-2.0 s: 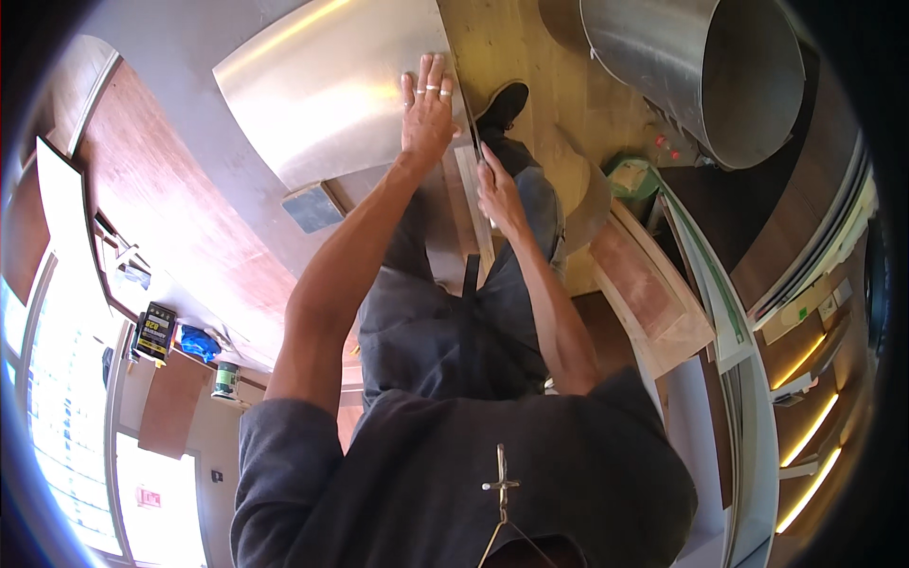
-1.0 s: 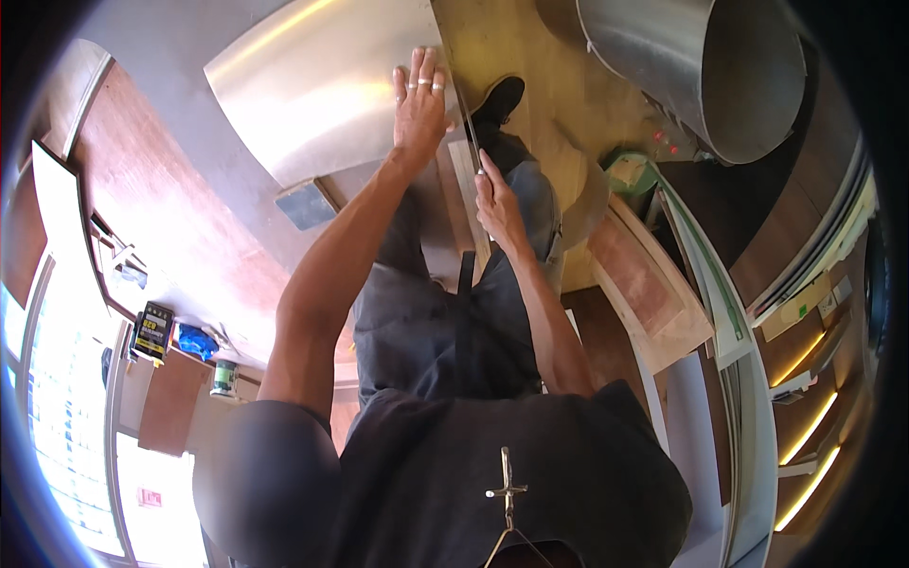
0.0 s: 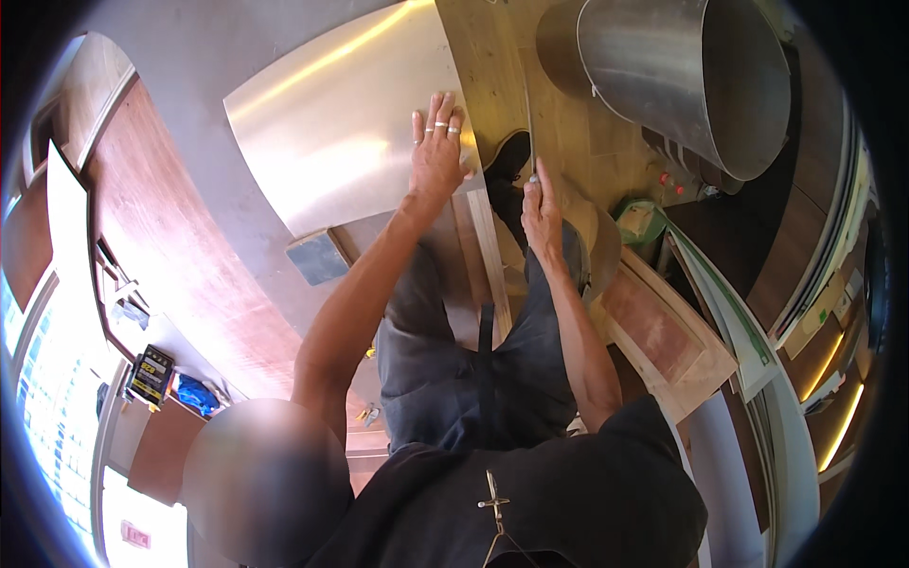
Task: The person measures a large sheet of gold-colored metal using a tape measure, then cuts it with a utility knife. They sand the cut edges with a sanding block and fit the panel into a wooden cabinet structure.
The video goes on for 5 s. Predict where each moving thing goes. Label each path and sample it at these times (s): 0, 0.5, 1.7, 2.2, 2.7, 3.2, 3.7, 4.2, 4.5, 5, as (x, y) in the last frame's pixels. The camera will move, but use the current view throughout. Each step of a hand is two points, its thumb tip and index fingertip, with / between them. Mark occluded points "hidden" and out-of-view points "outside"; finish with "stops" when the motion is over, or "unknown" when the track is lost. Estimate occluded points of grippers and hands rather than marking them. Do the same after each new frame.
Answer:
metal file with wooden handle: (531, 139) (413, 161) (300, 307) stops
gray sanding block: (320, 257) (320, 257) (310, 254) (317, 243) (314, 284) (449, 180) (567, 163) (525, 179) (536, 175) (523, 172)
left hand: (468, 168)/(459, 114) (450, 220)/(438, 184) (355, 227)/(304, 222) (342, 235)/(297, 226) (324, 277)/(302, 259) (471, 214)/(435, 151) (479, 122)/(459, 84) (390, 54)/(373, 14) (389, 54)/(376, 20) (392, 41)/(378, 8)
right hand: (529, 187)/(538, 167) (450, 239)/(458, 204) (553, 289)/(569, 272) (556, 291)/(571, 274) (493, 282)/(516, 245) (480, 165)/(464, 120) (594, 144)/(566, 115) (539, 150)/(517, 128) (552, 147)/(530, 127) (541, 144)/(520, 127)

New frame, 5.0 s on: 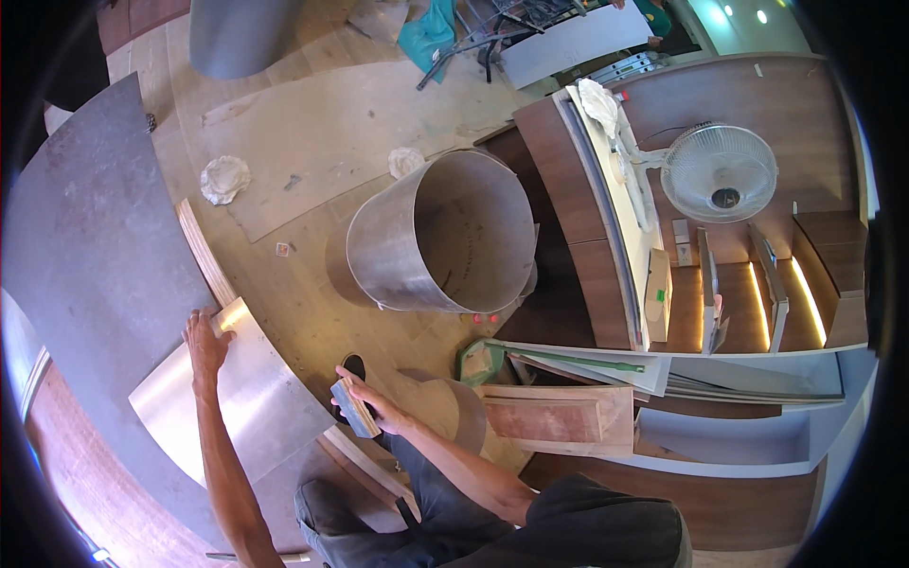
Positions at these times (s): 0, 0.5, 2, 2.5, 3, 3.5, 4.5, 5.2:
gray sanding block: (354, 409) (357, 402) (300, 372) (275, 334) (263, 307) (352, 391) (291, 360) (307, 386)
left hand: (230, 336)/(211, 309) (296, 388)/(279, 362) (271, 358)/(274, 355) (271, 358)/(271, 350) (265, 361)/(261, 355) (257, 350)/(256, 337) (299, 399)/(272, 347) (301, 407)/(273, 358)
right hand: (354, 387)/(340, 372) (356, 383)/(344, 367) (294, 368)/(291, 341) (269, 333)/(268, 311) (256, 295)/(263, 274) (349, 371)/(341, 374) (287, 364)/(285, 332) (290, 384)/(289, 348)

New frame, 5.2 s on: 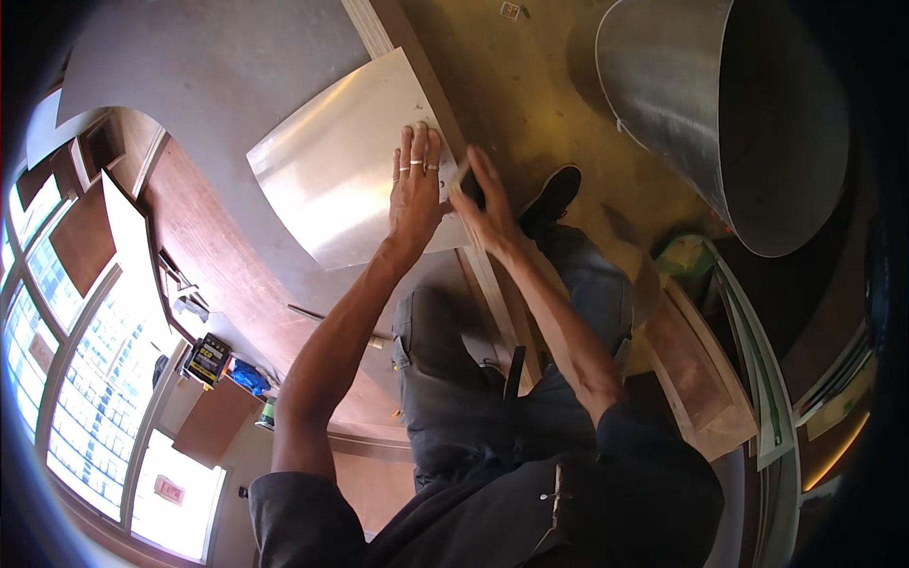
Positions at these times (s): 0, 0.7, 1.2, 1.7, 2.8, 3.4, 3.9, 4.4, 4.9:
gray sanding block: (467, 185) (444, 118) (453, 155) (448, 139) (435, 97) (479, 185) (479, 186) (465, 131) (463, 148)
right hand: (442, 176)/(466, 129) (425, 132)/(453, 83) (425, 145)/(457, 93) (425, 136)/(455, 89) (418, 104)/(442, 65) (456, 170)/(476, 133) (458, 178)/(480, 134) (454, 162)/(476, 120) (454, 168)/(477, 124)

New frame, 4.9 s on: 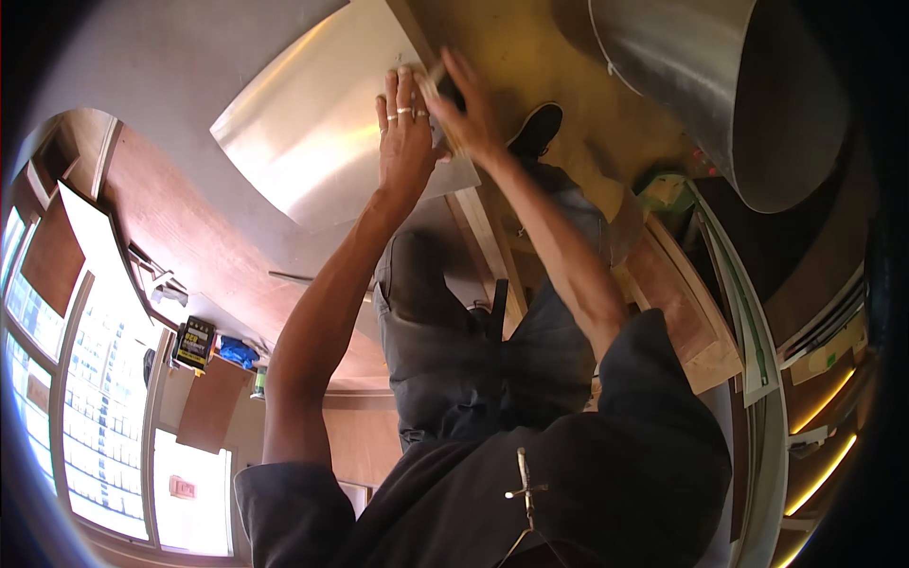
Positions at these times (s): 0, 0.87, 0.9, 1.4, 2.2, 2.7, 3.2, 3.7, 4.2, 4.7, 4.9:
gray sanding block: (445, 89) (438, 1) (461, 5) (535, 154) (496, 144) (428, 24) (434, 26) (447, 57) (455, 73) (452, 35) (482, 88)
left hand: (446, 146)/(420, 73) (448, 147)/(423, 73) (448, 147)/(423, 74) (364, 57)/(319, 7) (400, 30)/(402, 7) (398, 40)/(404, 38) (406, 42)/(411, 42) stops
right hand: (436, 111)/(457, 64) outside outside (557, 135)/(541, 119) (498, 132)/(500, 97) (418, 25)/outside (423, 15)/outside (426, 36)/(440, 4) (430, 38)/(436, 5) (457, 2)/outside (494, 42)/(454, 30)

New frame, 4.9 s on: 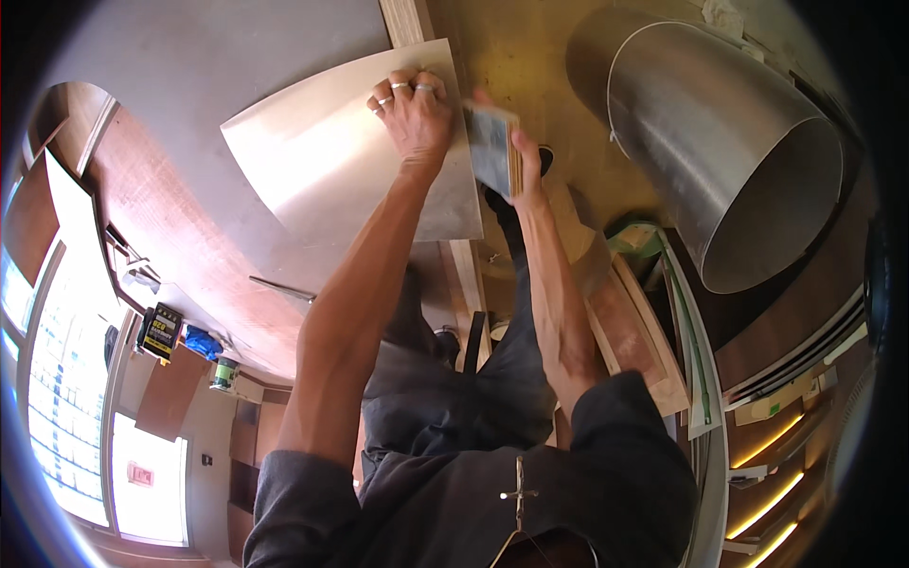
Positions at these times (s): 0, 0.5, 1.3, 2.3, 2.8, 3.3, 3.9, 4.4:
gold metal sheet: (359, 145) (359, 149) (363, 150) (346, 184) (347, 157) (339, 330) (375, 419) (365, 411)
gray sanding block: (493, 148) (497, 134) (506, 217) (430, 250) (443, 234) hidden hidden hidden
left hand: (432, 89)/(436, 93) (432, 89)/(436, 94) (427, 84)/(431, 86) (348, 221)/(359, 208) (356, 318)/(351, 305) (398, 384)/(400, 342) (423, 441)/(424, 427) (372, 405)/(360, 383)
right hand: (520, 118)/(480, 86) (510, 113)/(488, 82) (507, 208)/(496, 169) (434, 264)/(430, 236) (461, 182)/(460, 154) (501, 345)/(494, 319) (488, 411)/(522, 394) (528, 443)/(523, 426)

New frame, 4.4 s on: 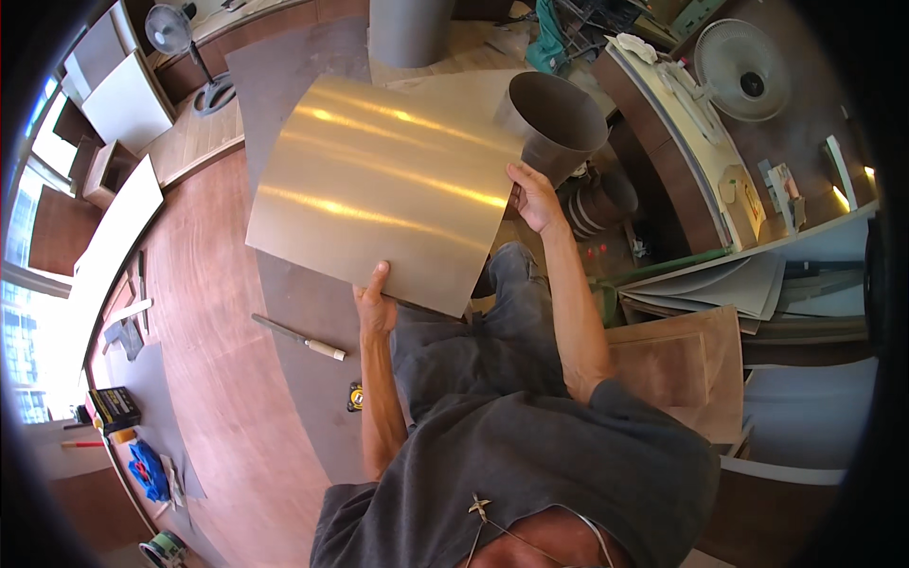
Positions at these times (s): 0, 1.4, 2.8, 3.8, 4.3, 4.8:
gold metal sheet: (386, 192) (516, 9) (593, 4) outside outside outside
left hand: (383, 264)/(372, 246) (516, 23)/(513, 19) outside outside outside outside
right hand: (512, 165)/(503, 166) (513, 98)/(512, 90) (590, 11)/(590, 17) outside outside outside

